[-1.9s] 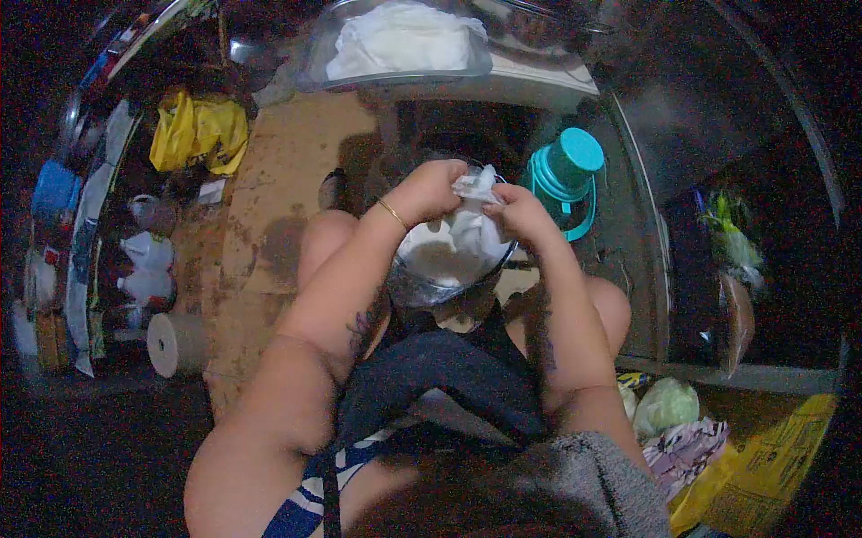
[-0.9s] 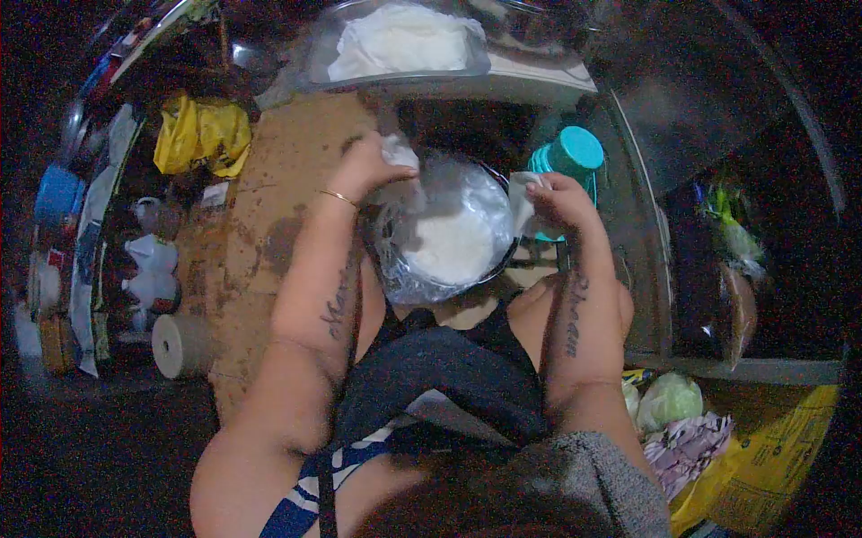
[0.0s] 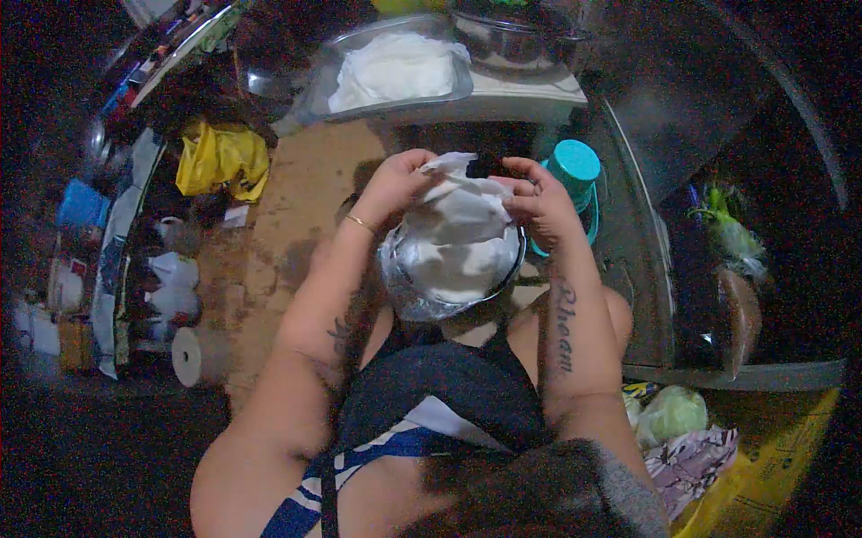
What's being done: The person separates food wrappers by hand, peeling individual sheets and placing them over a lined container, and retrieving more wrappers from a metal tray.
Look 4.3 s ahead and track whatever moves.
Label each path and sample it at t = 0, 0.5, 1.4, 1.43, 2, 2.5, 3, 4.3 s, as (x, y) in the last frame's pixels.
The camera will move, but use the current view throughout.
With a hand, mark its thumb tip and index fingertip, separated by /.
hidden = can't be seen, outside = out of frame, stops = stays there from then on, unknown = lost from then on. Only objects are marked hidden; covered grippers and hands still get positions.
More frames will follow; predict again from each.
thin white food wrapper: (462, 204) (465, 114) (397, 60) (396, 61) (403, 62) stops
thin white food wrapper: (455, 269) (455, 269) (455, 269) (455, 269) (455, 269) (447, 255) (468, 211) (482, 207)
left hand: (441, 176)/(441, 174) (414, 77)/(414, 67) (493, 43)/(477, 38) (490, 39)/(475, 36) (483, 147)/(480, 141) (484, 274)/(476, 271) (473, 170)/(471, 178) (470, 171)/(460, 170)
right hand: (506, 199)/(507, 164) (514, 177)/(520, 170) (552, 166)/(553, 165) (553, 166)/(553, 164) (553, 164)/(551, 161) (561, 176)/(559, 172) (475, 208)/(482, 204) (464, 234)/(465, 232)

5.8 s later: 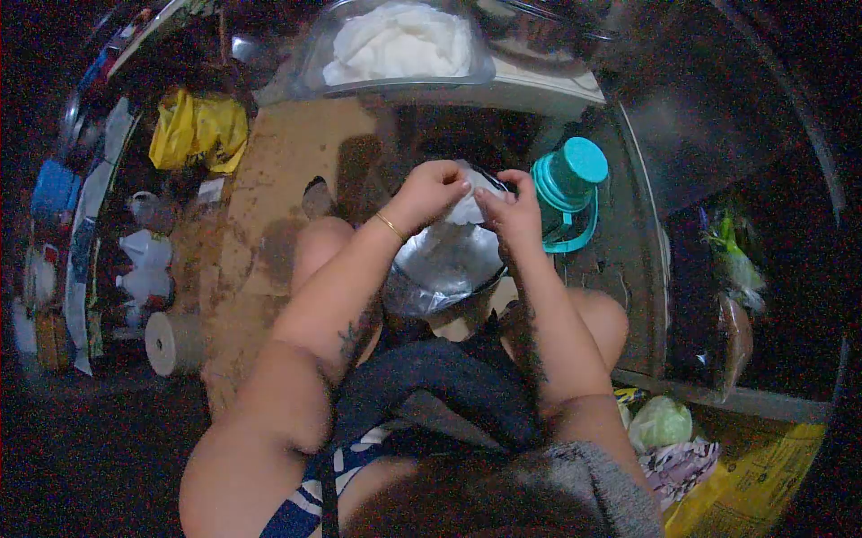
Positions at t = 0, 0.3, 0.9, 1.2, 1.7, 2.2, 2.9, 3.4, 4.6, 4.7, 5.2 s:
thin white food wrapper: (470, 202) (468, 205) (469, 211) (466, 214) (455, 228) (463, 202) (477, 211) (480, 213) (473, 188) (476, 188) (488, 198)
left hand: (467, 187)/(461, 186) (469, 188)/(463, 193) (471, 191)/(466, 194) (470, 188)/(472, 189) (441, 179)/(443, 183) (446, 148)/(440, 142) (481, 190)/(470, 191) (475, 189)/(468, 196) (460, 168)/(451, 175) (463, 171)/(455, 177) (466, 180)/(462, 193)
right hand: (478, 193)/(491, 185) (477, 196)/(480, 195) (483, 198)/(483, 203) (483, 201)/(484, 197) (504, 215)/(505, 210) (507, 184)/(504, 188) (493, 193)/(490, 184) (492, 202)/(494, 186) (495, 190)/(495, 195) (497, 191)/(498, 194) (507, 195)/(511, 199)

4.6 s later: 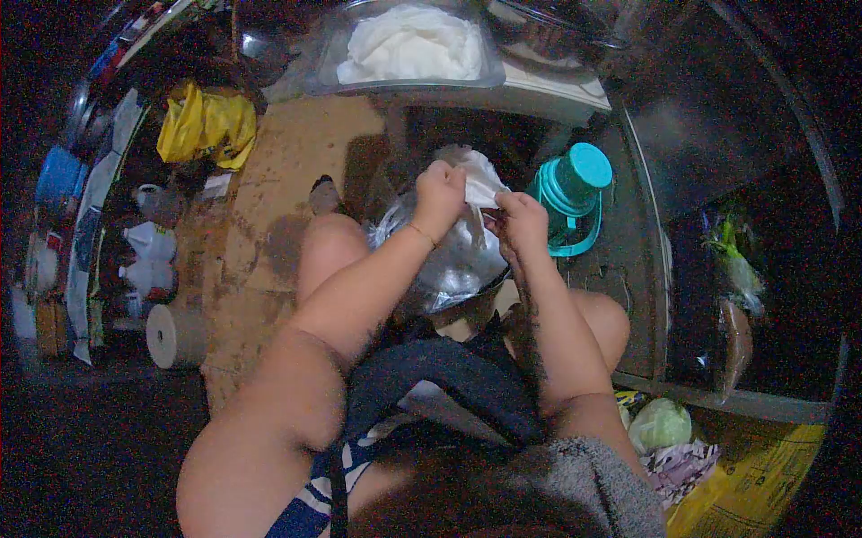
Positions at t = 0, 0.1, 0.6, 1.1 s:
thin white food wrapper: (477, 191) (480, 191) (491, 201) (477, 222)
left hand: (464, 171)/(454, 178) (466, 173)/(458, 179) (469, 182)/(465, 196) (480, 186)/(471, 188)

